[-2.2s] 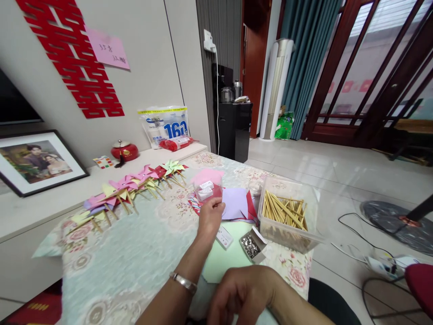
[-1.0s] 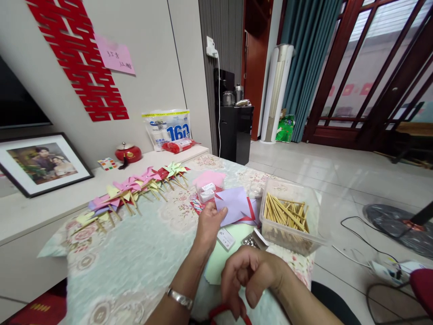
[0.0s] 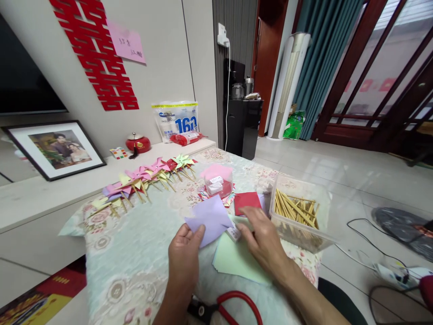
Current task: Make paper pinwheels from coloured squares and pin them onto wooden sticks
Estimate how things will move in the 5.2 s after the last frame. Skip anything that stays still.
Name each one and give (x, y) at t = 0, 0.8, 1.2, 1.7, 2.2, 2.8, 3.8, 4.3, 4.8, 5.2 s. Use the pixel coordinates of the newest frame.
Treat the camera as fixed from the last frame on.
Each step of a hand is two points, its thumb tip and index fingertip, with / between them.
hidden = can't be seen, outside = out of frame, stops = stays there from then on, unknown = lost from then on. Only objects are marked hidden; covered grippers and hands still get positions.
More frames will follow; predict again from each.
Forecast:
purple paper square: (209, 220) (199, 219) (199, 219) (203, 219) (211, 225) (217, 231) (208, 233) (218, 230) (218, 235) (225, 242)
left hand: (207, 225)/(201, 219) (198, 224)/(192, 222) (199, 224)/(193, 223) (200, 224)/(195, 219) (209, 228)/(207, 219) (218, 234)/(217, 221) (215, 234)/(215, 226) (214, 232)/(206, 220) (219, 235)/(215, 233) (215, 237)/(216, 233)

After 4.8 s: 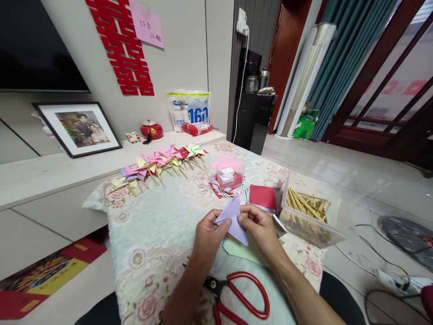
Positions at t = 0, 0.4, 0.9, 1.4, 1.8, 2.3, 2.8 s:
purple paper square: (233, 220) (239, 227) (234, 224) (235, 224) (236, 227) (235, 226) (232, 224)
left hand: (234, 219)/(229, 218) (231, 221)/(231, 218) (235, 220)/(230, 221) (239, 228)/(233, 209) (233, 230)/(233, 214) (233, 227)/(233, 214) (233, 220)/(229, 221)

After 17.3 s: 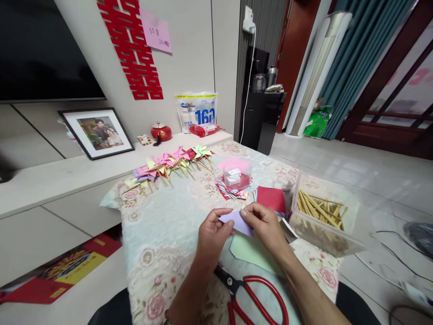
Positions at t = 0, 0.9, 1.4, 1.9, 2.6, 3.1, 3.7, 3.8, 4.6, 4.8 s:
purple paper square: (236, 221) (241, 225) (236, 226) (232, 223) (233, 228) (240, 224) (246, 218) (246, 218) (246, 227) (246, 231)
left hand: (234, 221)/(231, 212) (239, 229)/(238, 213) (236, 225)/(233, 216) (228, 224)/(229, 219) (228, 219)/(229, 222) (216, 210)/(230, 218) (252, 237)/(243, 210) (250, 236)/(243, 211) (238, 223)/(240, 218) (240, 226)/(239, 219)
right hand: (241, 211)/(245, 220) (244, 213)/(246, 222) (243, 215)/(239, 213) (231, 234)/(233, 205) (241, 223)/(231, 218) (244, 219)/(245, 226) (247, 216)/(248, 222) (247, 217)/(248, 222) (249, 219)/(245, 225) (245, 231)/(241, 223)

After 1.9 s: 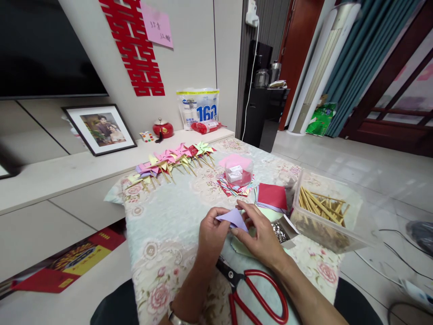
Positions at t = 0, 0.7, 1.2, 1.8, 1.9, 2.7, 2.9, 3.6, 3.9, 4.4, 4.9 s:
purple paper square: (233, 218) (235, 224) (241, 220) (247, 214) (247, 214) (247, 222) (247, 226) (247, 220) (243, 223) stops
left hand: (230, 219)/(230, 215) (230, 214)/(230, 217) (217, 205)/(231, 213) (253, 233)/(244, 206) (251, 231)/(244, 207) (239, 219)/(241, 214) (241, 221)/(240, 215) (242, 221)/(245, 212) (243, 220)/(242, 223) (240, 219)/(240, 214) (242, 222)/(242, 218)
right hand: (232, 229)/(235, 201) (243, 218)/(232, 214) (245, 215)/(246, 222) (249, 212)/(250, 218) (248, 213)/(249, 218) (250, 215)/(246, 220) (246, 226)/(243, 218) (246, 218)/(245, 216) (243, 221)/(242, 220) (246, 217)/(247, 220) (250, 214)/(252, 214)

